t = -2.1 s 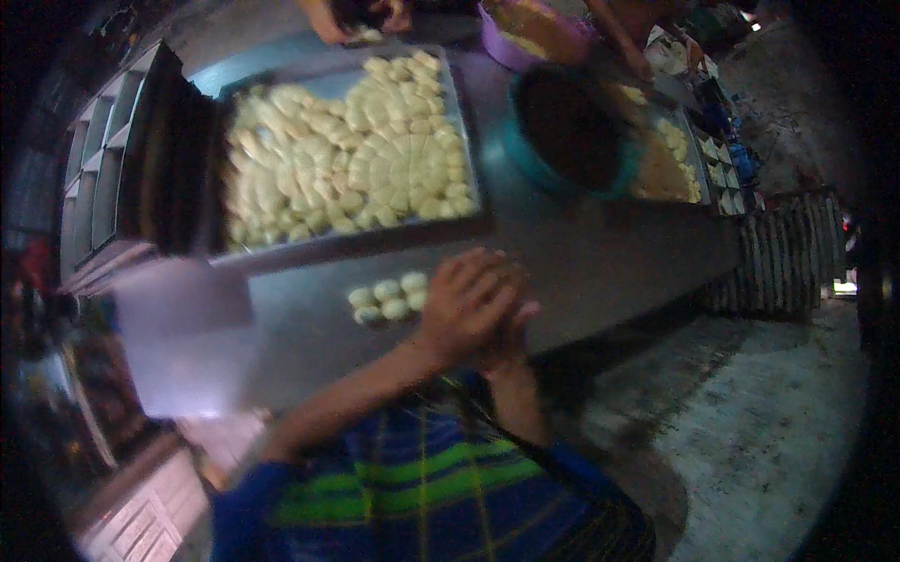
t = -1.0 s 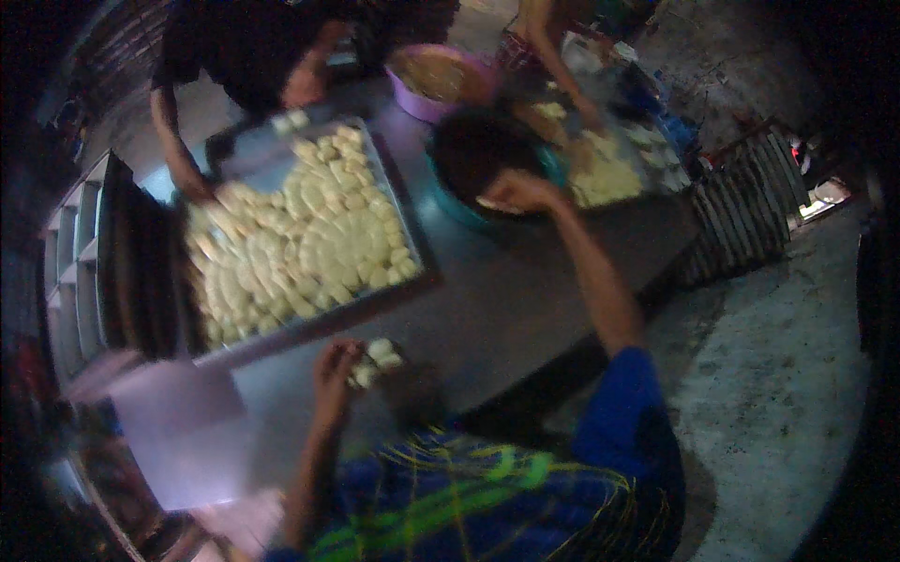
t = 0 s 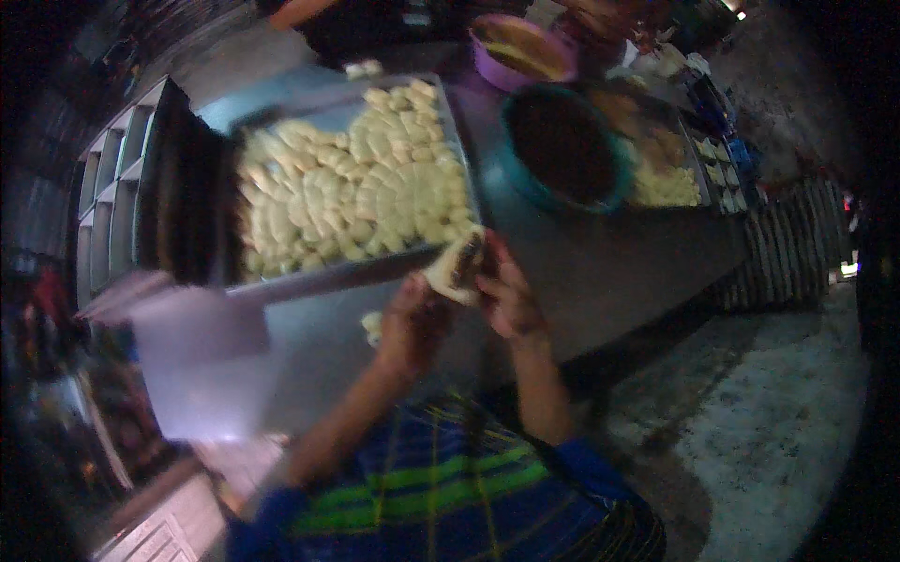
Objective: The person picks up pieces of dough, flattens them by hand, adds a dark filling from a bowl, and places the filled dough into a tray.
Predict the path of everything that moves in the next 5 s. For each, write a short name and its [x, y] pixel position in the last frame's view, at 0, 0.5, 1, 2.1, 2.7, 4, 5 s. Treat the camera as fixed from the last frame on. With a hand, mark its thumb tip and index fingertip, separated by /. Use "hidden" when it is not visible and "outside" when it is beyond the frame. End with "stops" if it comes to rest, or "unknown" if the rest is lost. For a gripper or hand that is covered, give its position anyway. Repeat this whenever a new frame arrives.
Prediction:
filled dough piece: [457, 267] [435, 284] [429, 303] [420, 281] [431, 304] hidden hidden
left hand: [422, 278]/[438, 274] [430, 293]/[429, 284] [407, 280]/[427, 284] [409, 284]/[414, 275] [429, 310]/[431, 303] [321, 293]/[314, 270] [480, 315]/[475, 285]
right hand: [478, 273]/[479, 233] [463, 310]/[450, 291] [457, 307]/[447, 288] [430, 316]/[424, 292] [438, 305]/[440, 295] [391, 245]/[402, 232] [442, 328]/[435, 299]

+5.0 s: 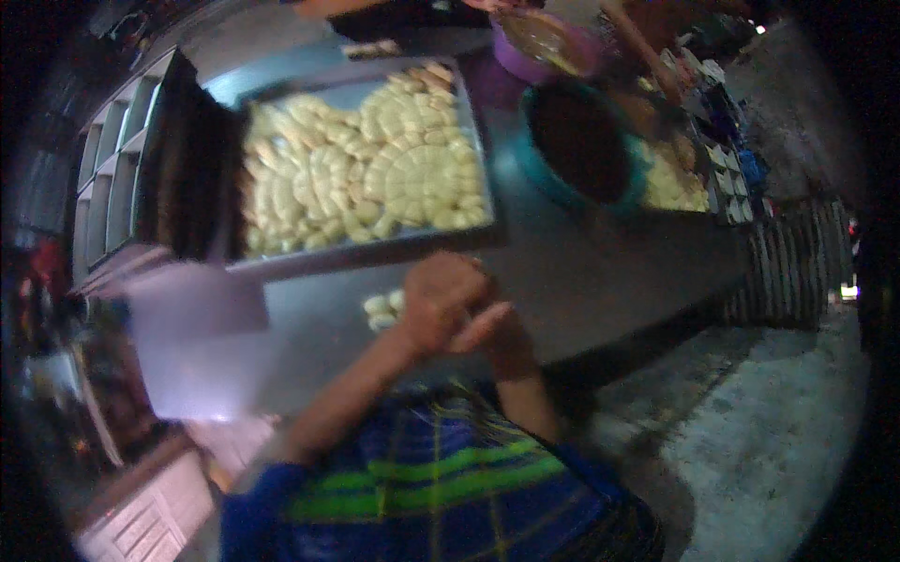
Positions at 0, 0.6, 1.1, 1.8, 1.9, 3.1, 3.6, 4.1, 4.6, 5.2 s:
filled dough piece: hidden [597, 165] [582, 185] [466, 259] [457, 262] [431, 284] [419, 260] [416, 266] [429, 271] [439, 286]
left hand: [489, 306]/[486, 275] [379, 275]/[384, 276] [370, 285]/[376, 286] [431, 266]/[452, 266] [427, 269]/[447, 265] [418, 261]/[419, 247] [407, 266]/[416, 260] [407, 267]/[416, 258] [421, 275]/[427, 264] [433, 285]/[432, 267]
right hand: [449, 317]/[443, 286] [597, 174]/[587, 151] [581, 189]/[564, 179] [475, 263]/[477, 208] [469, 267]/[471, 214] [461, 280]/[451, 266] [430, 285]/[430, 264] [428, 285]/[425, 266] [440, 291]/[428, 272] [450, 281]/[450, 271]

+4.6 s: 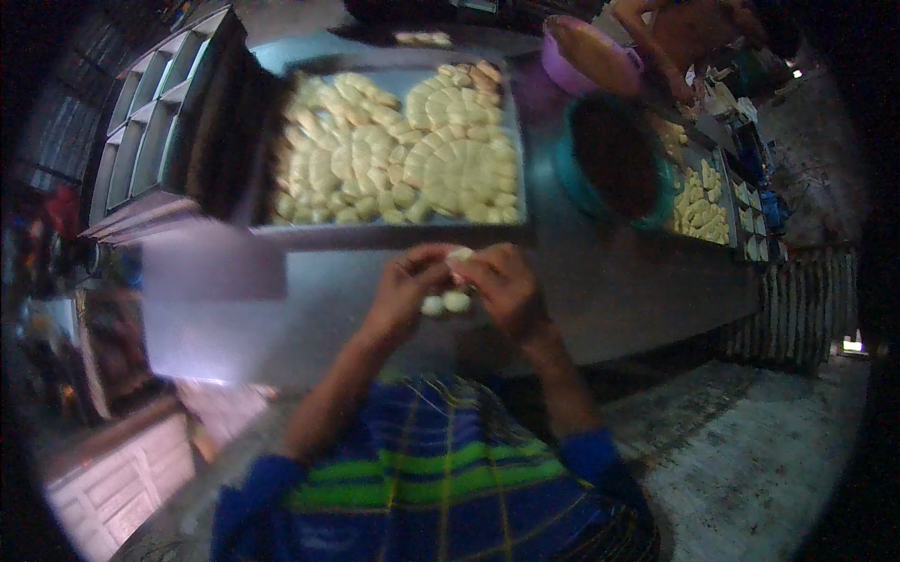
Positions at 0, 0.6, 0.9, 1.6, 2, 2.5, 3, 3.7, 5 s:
filled dough piece: [460, 259] [466, 276] [475, 275] [478, 301] hidden hidden hidden hidden hidden
cluster of filled dough balls: [444, 301] [444, 301] [444, 301] [440, 295] [445, 296] [454, 298] [396, 263] hidden [166, 143]
left hand: [452, 262]/[457, 252] [461, 274]/[462, 256] [478, 281]/[477, 234] [402, 304]/[392, 273] [425, 308]/[433, 282] [436, 308]/[444, 285] [413, 276]/[409, 258] [189, 148]/[164, 144] [237, 259]/[257, 249]
right hand: [468, 279]/[460, 258] [477, 272]/[479, 263] [483, 276]/[486, 248] [478, 315]/[482, 296] [456, 311]/[455, 273] [464, 308]/[463, 280] [423, 273]/[423, 250] [195, 122]/[178, 132] [280, 211]/[280, 205]

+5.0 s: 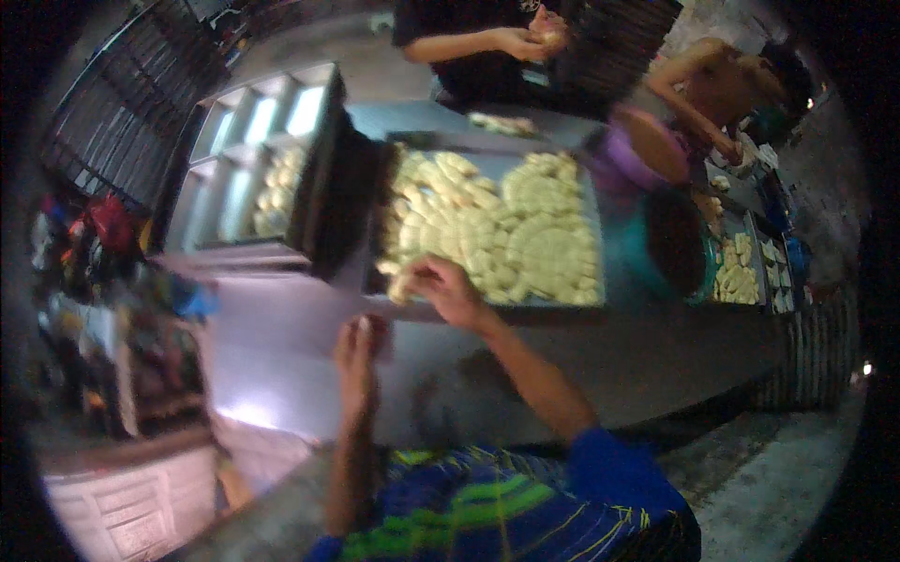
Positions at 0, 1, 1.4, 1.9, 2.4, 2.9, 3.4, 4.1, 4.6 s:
filled dough piece: [404, 284] [528, 360] [574, 387] [677, 269] [668, 279] [592, 330] [548, 339] [533, 371] [531, 356]
left hand: [359, 323]/[373, 314] [577, 392]/[578, 365] [598, 386]/[601, 371] [482, 357]/[482, 352] [467, 362]/[467, 358] [560, 344]/[572, 342] [527, 333]/[530, 330] [522, 342]/[529, 350] [521, 355]/[521, 343]
right hand: [407, 283]/[404, 277] [550, 397]/[536, 378] [579, 391]/[554, 370] [675, 275]/[671, 255] [665, 280]/[656, 274] [604, 338]/[601, 295] [563, 358]/[568, 333] [555, 378]/[553, 359] [537, 371]/[546, 354]

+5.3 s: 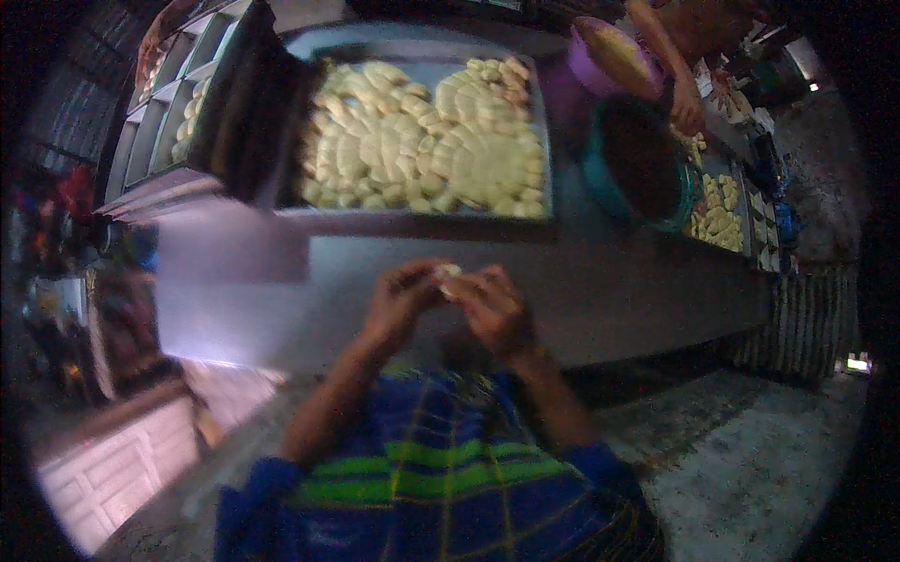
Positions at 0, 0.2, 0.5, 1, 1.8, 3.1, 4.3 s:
filled dough piece: hidden hidden hidden hidden [454, 186] [631, 199] [467, 243]
left hand: [439, 270]/[450, 269] [448, 287]/[455, 278] [451, 288]/[452, 282] [422, 290]/[408, 241] [377, 265]/[373, 248] [407, 273]/[411, 272] [459, 252]/[455, 240]
right hand: [459, 299]/[453, 275] [459, 288]/[464, 266] [464, 287]/[462, 279] [460, 296]/[460, 280] [451, 190]/[444, 185] [630, 200]/[616, 189] [490, 277]/[478, 260]

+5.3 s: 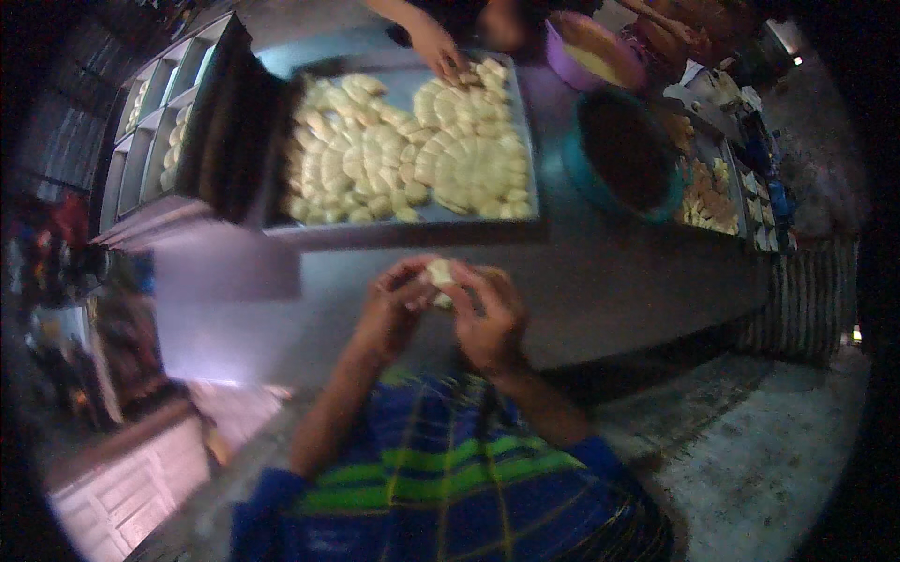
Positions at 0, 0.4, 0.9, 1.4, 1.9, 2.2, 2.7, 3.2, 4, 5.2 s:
filled dough piece: [440, 273] [440, 276] [448, 288] [446, 292] [440, 313] [443, 306] [445, 307] [445, 307] [445, 307] hidden
filled dough piece: [516, 211] [516, 211] [516, 211] [516, 211] [516, 211] [516, 211] [503, 206] [484, 220] [631, 177] [515, 235]
left hand: [426, 272]/[435, 261] [428, 268]/[435, 261] [437, 292]/[444, 279] [445, 296]/[444, 284] [415, 297]/[407, 261] [387, 288]/[382, 267] [371, 292]/[367, 277] [432, 261]/[426, 242] [421, 274]/[427, 268] [464, 246]/[490, 248]
right hand: [447, 290]/[455, 268] [447, 299]/[451, 269] [452, 292]/[453, 267] [456, 290]/[459, 286] [452, 320]/[446, 299] [448, 320]/[445, 306] [492, 213]/[503, 205] [493, 222]/[495, 211] [637, 190]/[633, 171] [522, 245]/[517, 203]

